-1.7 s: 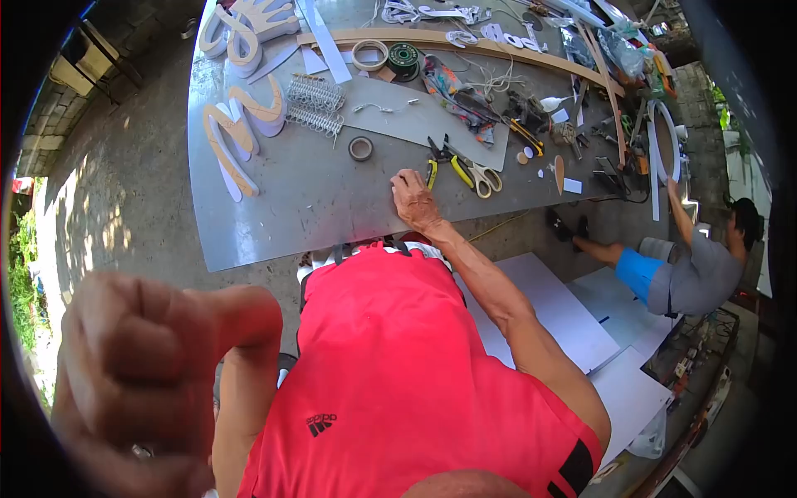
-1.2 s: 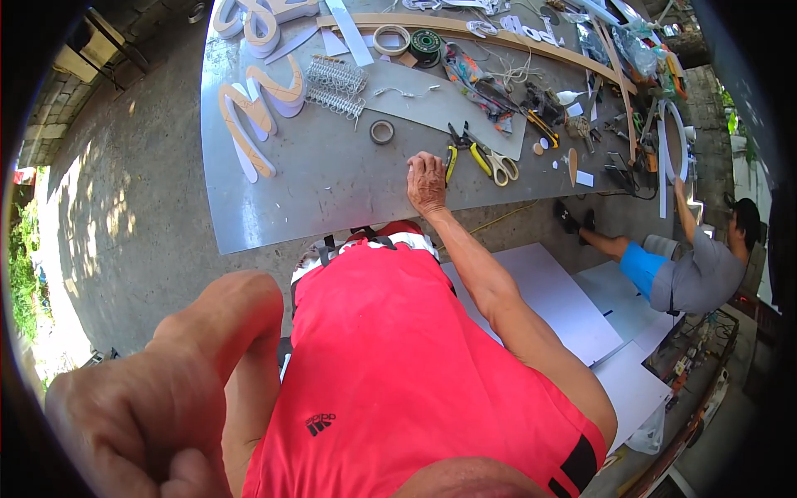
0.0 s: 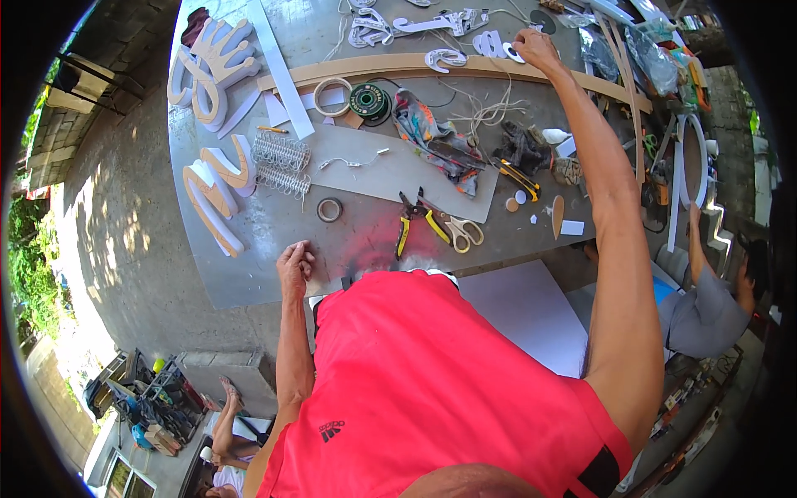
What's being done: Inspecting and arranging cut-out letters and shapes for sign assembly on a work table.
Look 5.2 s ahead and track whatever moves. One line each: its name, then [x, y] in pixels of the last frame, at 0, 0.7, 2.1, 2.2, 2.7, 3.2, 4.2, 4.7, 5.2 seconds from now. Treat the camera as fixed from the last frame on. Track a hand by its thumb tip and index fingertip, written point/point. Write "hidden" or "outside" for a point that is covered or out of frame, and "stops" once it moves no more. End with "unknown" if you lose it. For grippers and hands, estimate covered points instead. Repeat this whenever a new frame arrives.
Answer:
flat white cut-out letters o and a: [508, 51] [492, 47] [496, 16] [465, 51] [354, 249] [337, 258] [342, 253] [300, 241] [294, 230]
flat white cut-out letters a and c: [488, 45] [484, 46] outside [491, 18] [384, 177] [415, 199] [385, 229] [385, 222] [371, 222]
left hand: [300, 243]/[307, 244] [293, 249]/[301, 255] [297, 245]/[305, 248] [297, 239]/[306, 240] [351, 226]/[361, 206] [331, 232]/[344, 221] [343, 242]/[350, 224] [299, 236]/[300, 222] [290, 222]/[293, 213]
right hand: [514, 44]/[517, 41] [491, 50]/[494, 44] outside [495, 19]/[505, 9] [401, 173]/[408, 153] [433, 193]/[437, 181] [397, 224]/[402, 211] [392, 218]/[399, 203] [376, 218]/[384, 203]

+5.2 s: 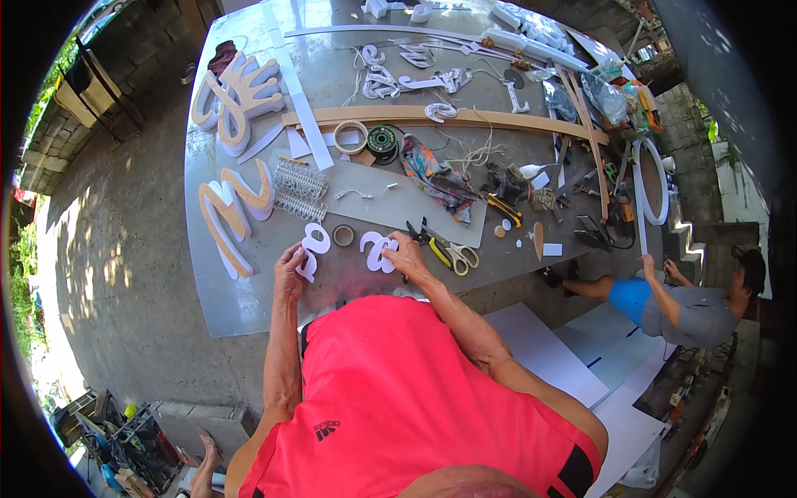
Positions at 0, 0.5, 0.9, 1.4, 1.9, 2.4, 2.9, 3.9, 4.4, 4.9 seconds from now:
flat white cut-out letters o and a: [311, 250] [326, 217] [330, 219] [332, 220] [332, 220] [329, 211] [347, 218] [366, 244] [370, 228] [386, 194]
flat white cut-out letters a and c: [379, 251] [379, 250] [379, 249] [377, 248] [378, 247] [390, 234] [386, 230] [380, 238] [383, 218] [399, 182]
left hand: [301, 250]/[303, 242] [309, 216]/[315, 207] [313, 220]/[320, 210] [316, 221]/[321, 211] [317, 220]/[322, 210] [312, 215]/[317, 204] [335, 221]/[333, 203] [362, 234]/[363, 231] [368, 214]/[370, 210] [382, 187]/[382, 181]
right hand: [382, 249]/[388, 237] [383, 249]/[390, 239] [383, 249]/[388, 239] [382, 247]/[387, 239] [382, 246]/[388, 237] [393, 233]/[396, 225] [396, 222]/[393, 216] [385, 230]/[392, 224] [474, 108]/[486, 85] [549, 44]/[547, 23]

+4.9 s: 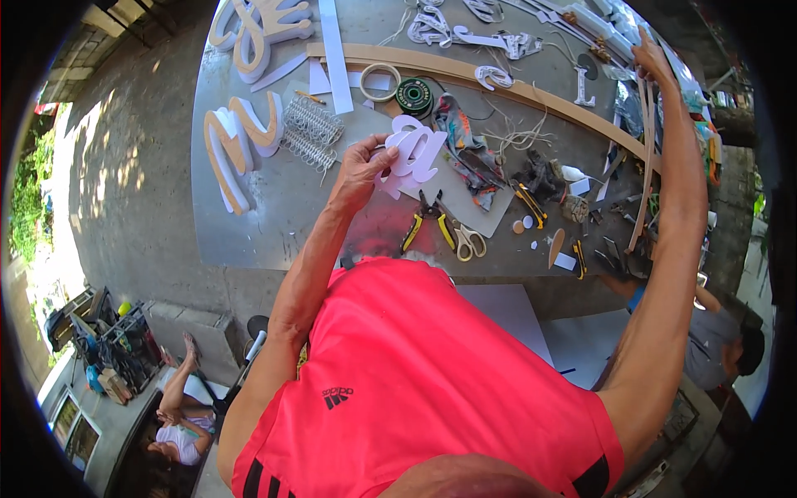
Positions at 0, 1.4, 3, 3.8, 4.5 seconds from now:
flat white cut-out letters o and a: [400, 159] [398, 178] [384, 178] [373, 187] [302, 201]
flat white cut-out letters a and c: [417, 149] [414, 188] [395, 189] [385, 195] [326, 203]
thick white 3D letter e: hidden hidden [617, 26] [580, 10] [422, 171]
left hand: [395, 152]/[398, 143] [405, 186]/[397, 158] [390, 187]/[384, 160] [376, 196]/[371, 167] [312, 209]/[302, 186]
right hand: [634, 46]/[639, 24] [625, 63]/[630, 48] [644, 34]/[625, 22] [592, 18]/[590, 15] [424, 176]/[438, 156]

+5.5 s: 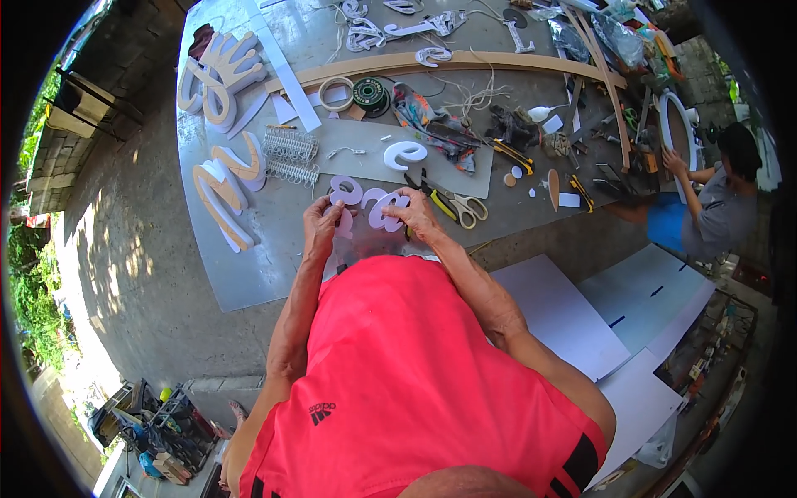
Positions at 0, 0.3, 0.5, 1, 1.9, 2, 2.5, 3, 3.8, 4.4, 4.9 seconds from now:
flat white cut-out letters o and a: [344, 204] [329, 202] [321, 204] [304, 201] [302, 201] [302, 204] [307, 230] [306, 237] stops
thick white 3D letter e: hidden hidden hidden outside [468, 42] [465, 74] [418, 188] [370, 179] stops
left hand: [343, 202]/[345, 197] [322, 201]/[327, 197] [311, 206]/[317, 201] [295, 208]/[300, 203] [292, 208]/[297, 200] [295, 208]/[299, 199] [300, 229]/[302, 220] [298, 232]/[304, 223] [303, 237]/[299, 228] [301, 237]/[298, 226] [304, 234]/[295, 223]
right hand: [382, 211]/[388, 200] [387, 200]/[390, 185] [429, 84]/[430, 83] outside [483, 44]/[471, 33] [478, 78]/[463, 69] [421, 193]/[427, 178] [379, 183]/[386, 162] [408, 208]/[413, 196] [405, 205]/[407, 199] [406, 187]/[411, 169]

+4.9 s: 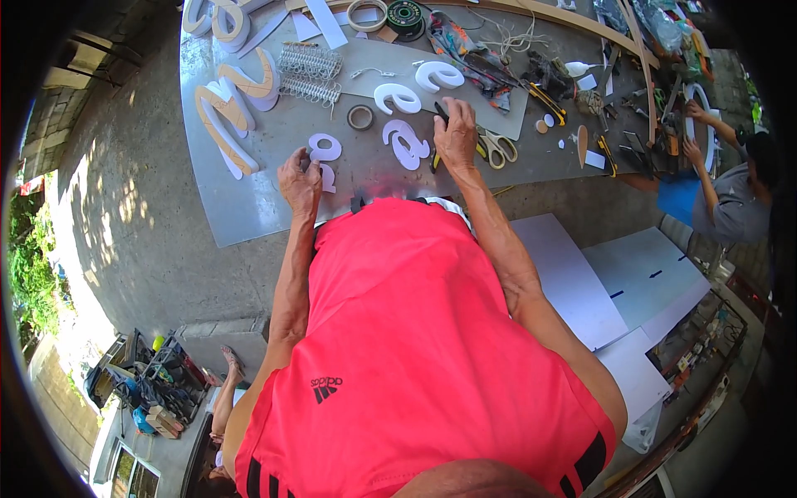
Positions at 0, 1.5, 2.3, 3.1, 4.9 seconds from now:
thick white 3D letter e: [438, 76] [473, 45] [454, 53] outside outside
thick white 3D letter e: [396, 98] [404, 66] [414, 60] outside hidden
left hand: [316, 160]/[306, 148] [391, 74]/[405, 73] [410, 70]/[410, 66] outside outside
right hand: [434, 118]/[442, 99] [489, 53]/[464, 52] [474, 58]/[444, 47] outside [477, 81]/[475, 72]

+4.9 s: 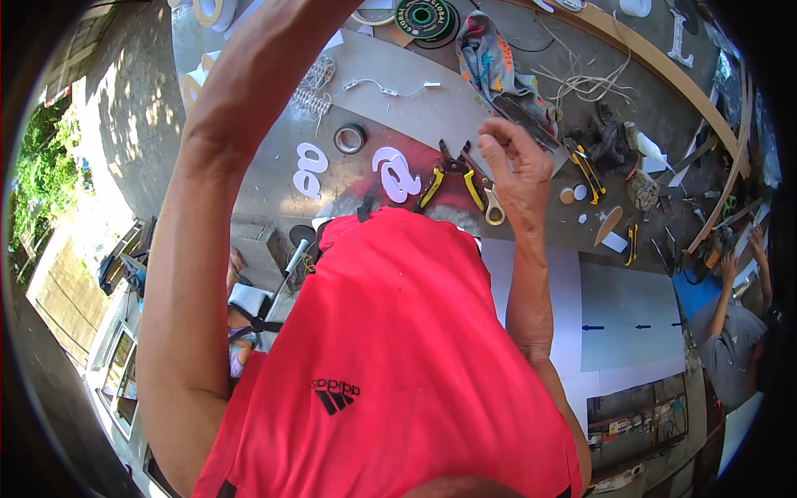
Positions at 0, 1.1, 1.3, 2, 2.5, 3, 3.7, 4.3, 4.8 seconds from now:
flat white cut-out letters o and a: [309, 171] [298, 161] [300, 125] [357, 95] [352, 127] [384, 114] outside outside [391, 277]
flat white cut-out letters a and c: [396, 174] [416, 156] [438, 139] [448, 166] [442, 159] [439, 199] [449, 135] [446, 134] [450, 146]
left hand: outside [307, 162]/[308, 155] [311, 126]/[324, 107] [389, 119]/[385, 78] [367, 137]/[367, 104] [401, 135]/[404, 90] outside outside [276, 165]/[451, 203]
right hand: [495, 144]/[500, 128] [422, 138]/[431, 124] [460, 129]/[466, 110] [476, 139]/[475, 120] [461, 147]/[473, 116] [438, 165]/[436, 149] [453, 125]/[453, 118] stops

